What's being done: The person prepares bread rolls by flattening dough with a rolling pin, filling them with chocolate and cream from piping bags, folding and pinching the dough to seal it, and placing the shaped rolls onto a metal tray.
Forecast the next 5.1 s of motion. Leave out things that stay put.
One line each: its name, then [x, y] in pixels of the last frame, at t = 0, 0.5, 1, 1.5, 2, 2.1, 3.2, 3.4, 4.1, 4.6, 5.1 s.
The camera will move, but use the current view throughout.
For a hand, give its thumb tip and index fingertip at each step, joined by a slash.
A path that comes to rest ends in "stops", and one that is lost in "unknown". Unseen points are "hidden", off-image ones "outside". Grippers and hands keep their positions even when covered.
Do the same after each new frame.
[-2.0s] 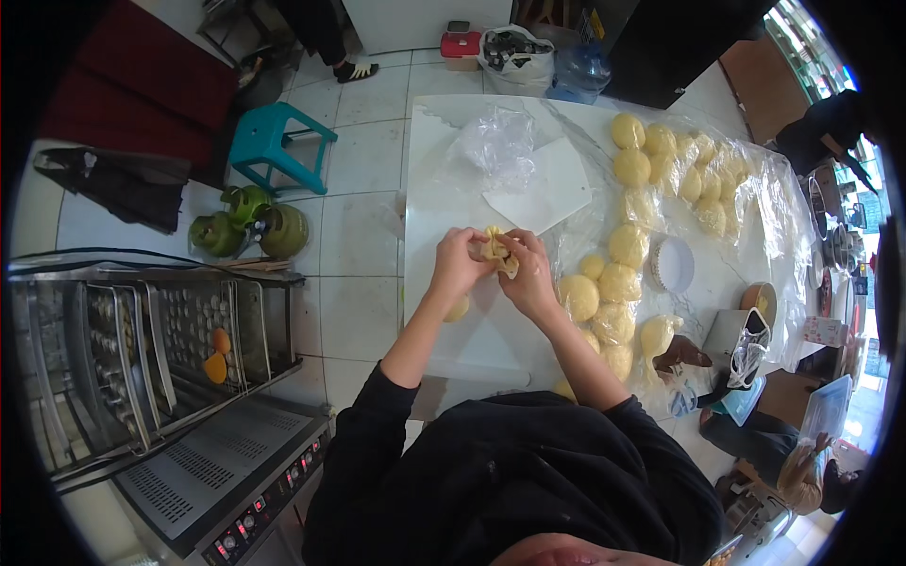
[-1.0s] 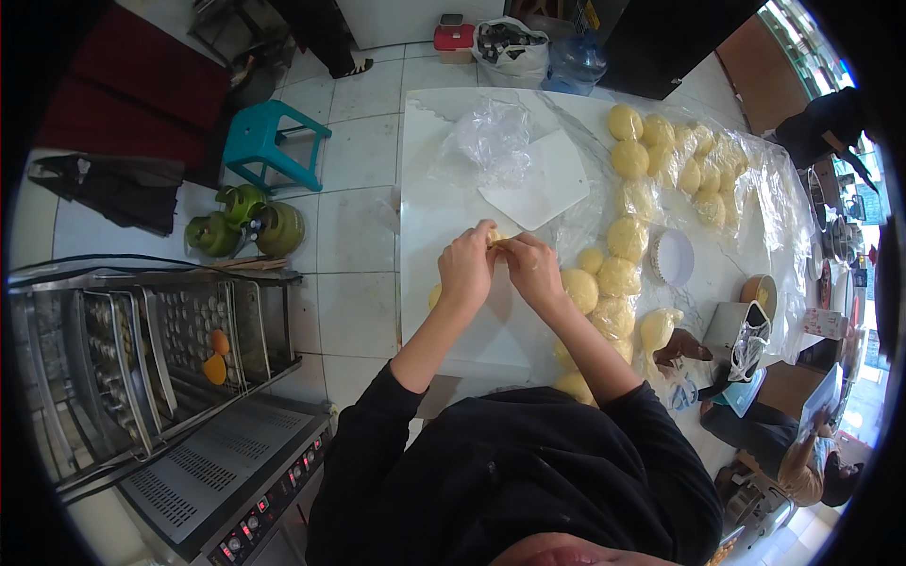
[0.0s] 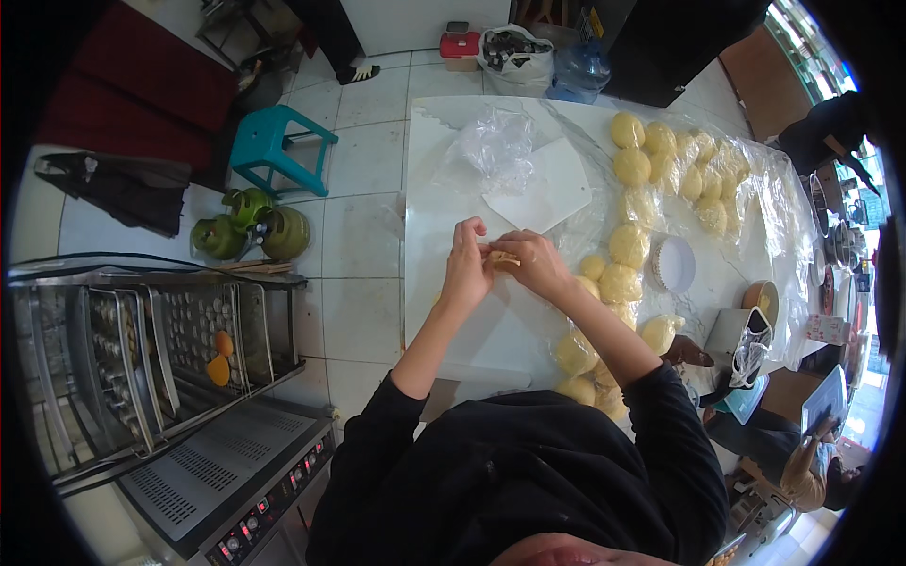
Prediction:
filled yellow dough ball: [503, 259] [499, 264] [497, 320] [504, 352] [507, 371] [507, 371] [507, 355] [497, 355] [496, 362] [499, 367] [495, 347]
left hand: [487, 253]/[482, 225] [473, 250]/[492, 239] [471, 282]/[508, 282] [495, 356]/[496, 309] [500, 374]/[497, 325] [488, 369]/[501, 323] [490, 354]/[496, 310] [478, 347]/[488, 308] [474, 346]/[498, 312] [490, 358]/[504, 320] [480, 346]/[480, 308]
right hand: [500, 253]/[497, 242] [519, 265]/[512, 246] [526, 320]/[514, 306] [526, 347]/[526, 334] [526, 365]/[524, 348] [525, 364]/[522, 348] [520, 356]/[517, 340] [523, 355]/[524, 337] [515, 361]/[515, 346] [520, 358]/[515, 349] [512, 343]/[511, 330]

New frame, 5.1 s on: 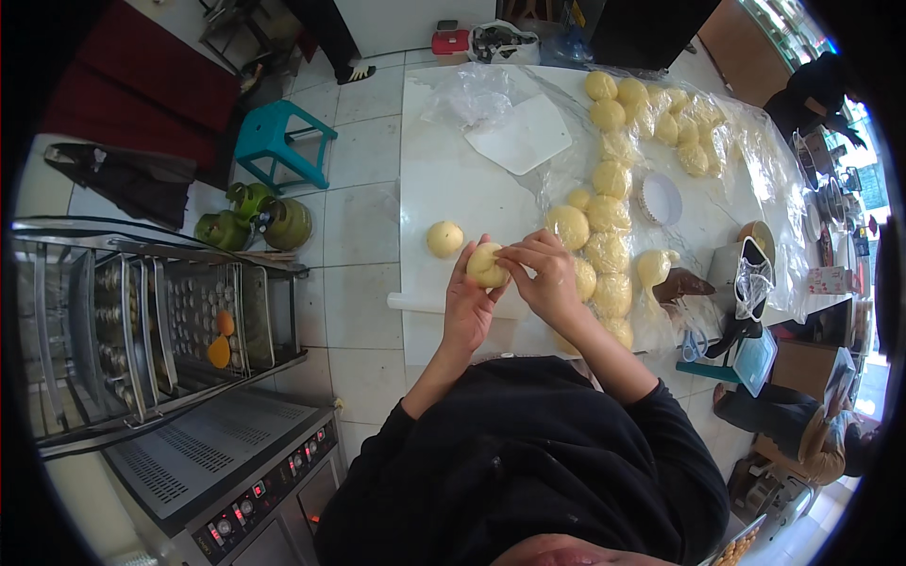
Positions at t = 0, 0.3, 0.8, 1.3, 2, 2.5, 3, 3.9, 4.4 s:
filled yellow dough ball: [487, 265] [488, 260] [480, 261] [495, 242] [492, 226] [497, 233] stops
blue-handled scissors: [692, 340] [692, 340] [692, 340] [692, 340] [688, 333] [723, 349] [612, 217] [519, 197] [462, 198]
left hand: [473, 269]/[472, 236] [461, 262]/[461, 232] [466, 262]/[472, 232] [501, 247]/[496, 222] [502, 225]/[498, 210] [486, 245]/[478, 202] [500, 237]/[490, 204] [431, 243]/[418, 217] [457, 264]/[444, 228]
right hand: [504, 263]/[502, 248] [504, 259]/[499, 248] [498, 259]/[498, 242] [561, 270]/[561, 241] [708, 353]/[706, 343] [741, 362]/[759, 353] [682, 269]/[656, 183] [541, 250]/[544, 210] [509, 263]/[502, 202]

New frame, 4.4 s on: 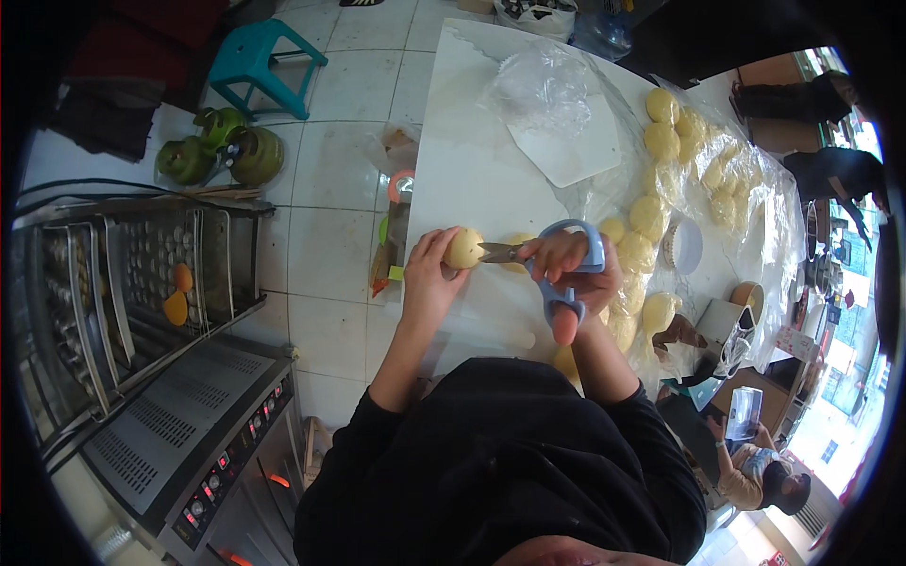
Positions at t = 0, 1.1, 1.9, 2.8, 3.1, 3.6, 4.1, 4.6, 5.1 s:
filled yellow dough ball: [520, 250] [520, 250] [520, 250] [520, 250] [520, 250] [545, 205] [555, 369] [552, 354] [542, 370]
filled yellow dough ball: [463, 248] [465, 238] [560, 355] [467, 344] [454, 347] stops
blue-handled scissors: [531, 255] [550, 173] stops
metal baking tray: hidden hidden [486, 405] [468, 369] [480, 376] stops
left hand: [464, 266]/[459, 225] [324, 326]/[319, 299] [371, 397]/[365, 383] [458, 373]/[464, 350] [430, 400]/[439, 382] [411, 426]/[417, 410] [415, 432]/[418, 419] [415, 438]/[415, 425] [413, 436]/[412, 425]
right hand: [567, 348]/[569, 260] [502, 185]/[498, 162] [565, 380]/[543, 343] [469, 364]/[454, 347] [461, 380]/[440, 362] [541, 208]/[547, 170] [554, 373]/[550, 354] [552, 356]/[550, 340] [465, 361]/[462, 338]

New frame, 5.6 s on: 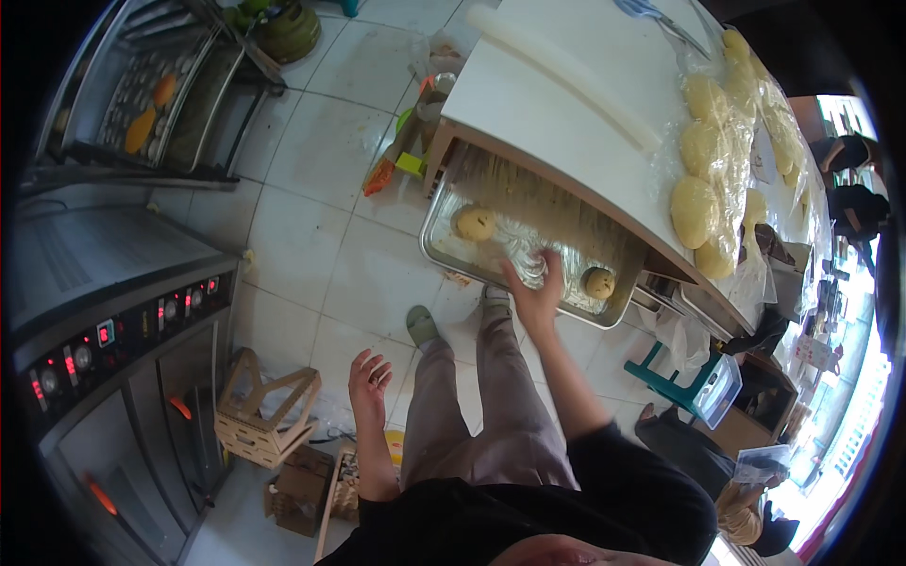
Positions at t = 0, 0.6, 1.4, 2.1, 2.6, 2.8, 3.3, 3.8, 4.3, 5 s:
white rolling pin: [566, 76] [566, 76] [705, 148] outside outside outside outside outside outside outside
yellow dough piece: [785, 160] [785, 160] [785, 160] [785, 160] [785, 160] [785, 160] [785, 160] [785, 160] [785, 160] [804, 171]
left hand: [368, 361]/[368, 347] [467, 121]/[493, 75] [673, 174]/[644, 143] outside [537, 4]/[512, 10] [548, 15]/[524, 26] [600, 12]/[572, 15] [589, 10]/[567, 16] outside/[531, 8] outside
right hand: [512, 262]/[528, 251] [523, 241]/[516, 238] [787, 110]/[769, 114] unknown

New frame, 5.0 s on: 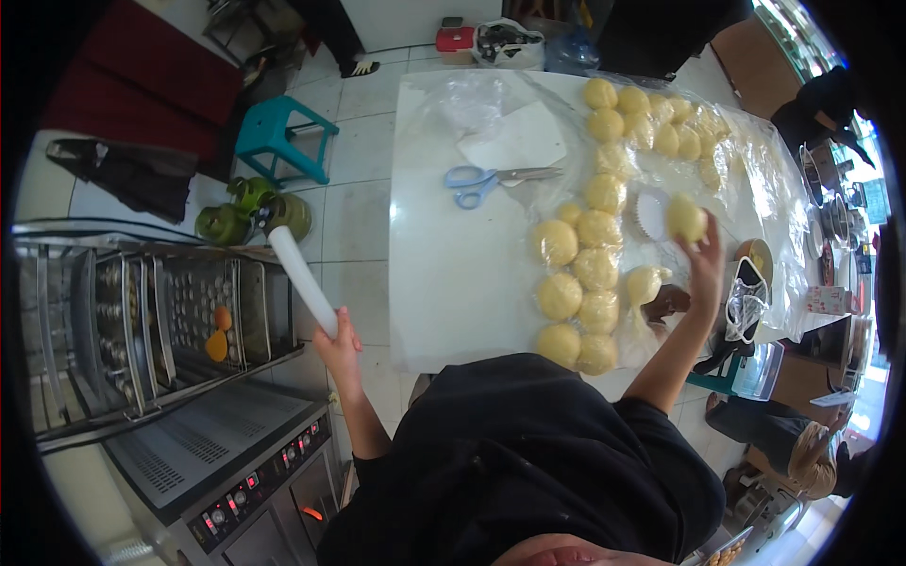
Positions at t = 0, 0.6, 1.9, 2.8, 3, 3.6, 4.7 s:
white rolling pin: [306, 283] [451, 304] [297, 307] [304, 288] [303, 275] [347, 283] [443, 337]
yellow dough piece: [685, 219] [442, 285] [446, 286] [438, 229] [429, 232] stops
yellow dough piece: [712, 173] [712, 173] [712, 173] [712, 173] [712, 173] [708, 166] [435, 323]
left hand: [344, 302]/[345, 310] [430, 315]/[424, 285] [297, 337]/[284, 330] [308, 323]/[297, 314] [324, 313]/[312, 304] [381, 316]/[377, 304] [430, 339]/[420, 306]
right hand: [670, 233]/[685, 206] [474, 314]/[470, 271] [459, 271]/[461, 258] [433, 250]/[452, 212] [487, 207]/[492, 174] [694, 165]/[716, 176] [471, 343]/[484, 303]

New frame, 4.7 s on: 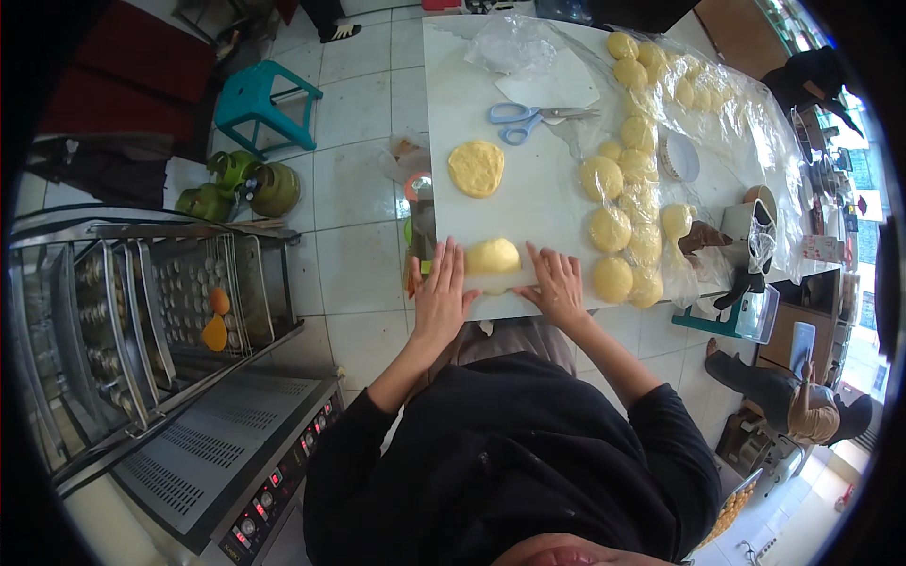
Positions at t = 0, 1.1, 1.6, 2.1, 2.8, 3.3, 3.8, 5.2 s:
white rolling pin: [493, 280] [401, 309] [383, 249] [485, 275] [487, 293] stops
yellow dough piece: [493, 262] [481, 255] [536, 201] [532, 208] stops
chocolate piping bag: [702, 238] [702, 238] [702, 238] [702, 238] [718, 242] [612, 235] [595, 213] [581, 224]
left hand: [481, 282]/[469, 248] [373, 318]/[364, 306] [369, 288]/[354, 275] [450, 277]/[451, 261] [607, 244]/[605, 210] [592, 208]/[588, 202] [579, 193]/[592, 199] [584, 212]/[590, 223]
right hand: [520, 284]/[531, 241] [489, 252]/[484, 231] [543, 226]/[540, 187] [573, 204]/[582, 187] [700, 243]/[716, 232] [622, 259]/[604, 231] [662, 196]/[638, 224] [634, 203]/[623, 238]

